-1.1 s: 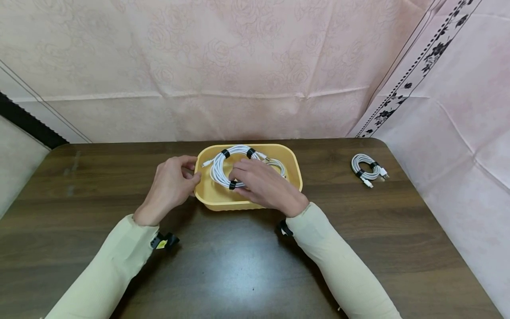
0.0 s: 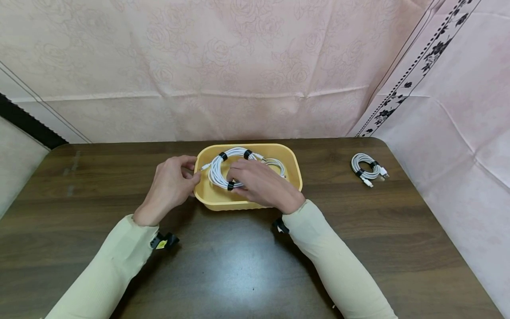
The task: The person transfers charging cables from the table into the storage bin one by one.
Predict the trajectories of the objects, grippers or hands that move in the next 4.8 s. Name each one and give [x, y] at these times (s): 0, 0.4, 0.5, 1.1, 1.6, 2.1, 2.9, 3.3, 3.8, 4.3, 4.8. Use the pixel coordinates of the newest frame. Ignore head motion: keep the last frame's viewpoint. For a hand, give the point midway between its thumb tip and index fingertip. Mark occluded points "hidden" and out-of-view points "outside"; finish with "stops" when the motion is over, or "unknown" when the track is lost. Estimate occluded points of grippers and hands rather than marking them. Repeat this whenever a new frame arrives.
large coiled white cable with three black straps: [233, 168] [232, 169] [232, 169] [231, 170] [230, 172] [229, 173] [229, 175] stops

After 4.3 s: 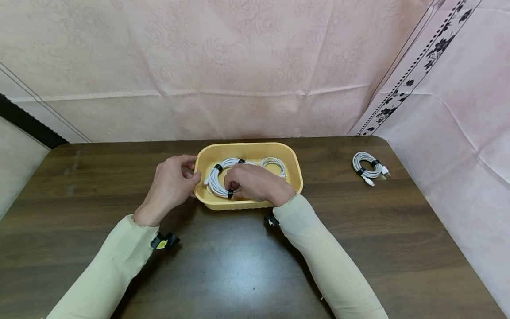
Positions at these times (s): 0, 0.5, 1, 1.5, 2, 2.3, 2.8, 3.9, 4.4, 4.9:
right hand: [234, 195] [234, 197] [230, 197] [230, 195] [229, 192] [231, 191] [238, 186] [245, 179] [248, 175] [252, 172]

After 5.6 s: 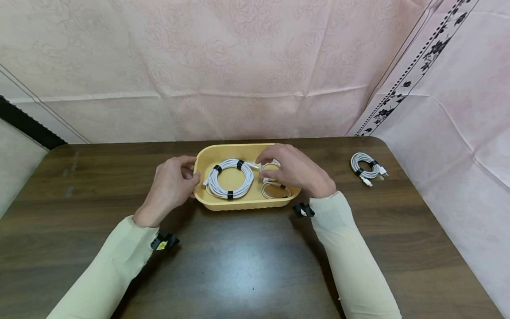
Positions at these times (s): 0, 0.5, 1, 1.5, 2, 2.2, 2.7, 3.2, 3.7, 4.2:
right hand: [257, 171] [259, 168] [263, 166] [268, 164] [273, 161] [274, 161] [279, 158] [285, 156] [289, 155] [294, 153]

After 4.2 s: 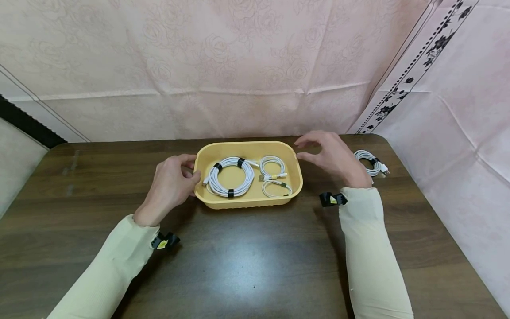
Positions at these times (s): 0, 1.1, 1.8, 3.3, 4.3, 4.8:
right hand: [295, 151] [307, 149] [311, 149] [322, 148] [331, 149] [337, 151]

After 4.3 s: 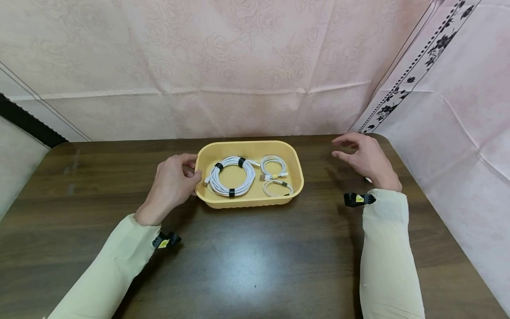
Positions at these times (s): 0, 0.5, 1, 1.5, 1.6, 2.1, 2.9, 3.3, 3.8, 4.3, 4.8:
right hand: [332, 149] [338, 150] [344, 151] [348, 151] [349, 152] [352, 155] [356, 159] stops

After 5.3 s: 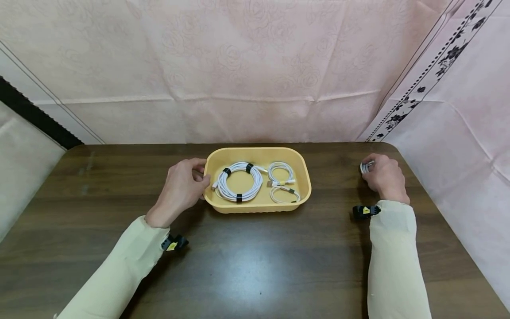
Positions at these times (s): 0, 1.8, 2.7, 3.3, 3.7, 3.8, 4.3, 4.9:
small coiled white cable with two black straps: [374, 171] [371, 168] [370, 165] [368, 164] [365, 162] [366, 162] [364, 159] [361, 157]
right hand: [363, 168] [360, 165] [358, 163] [356, 161] [354, 159] [354, 160] [352, 158] [349, 157]

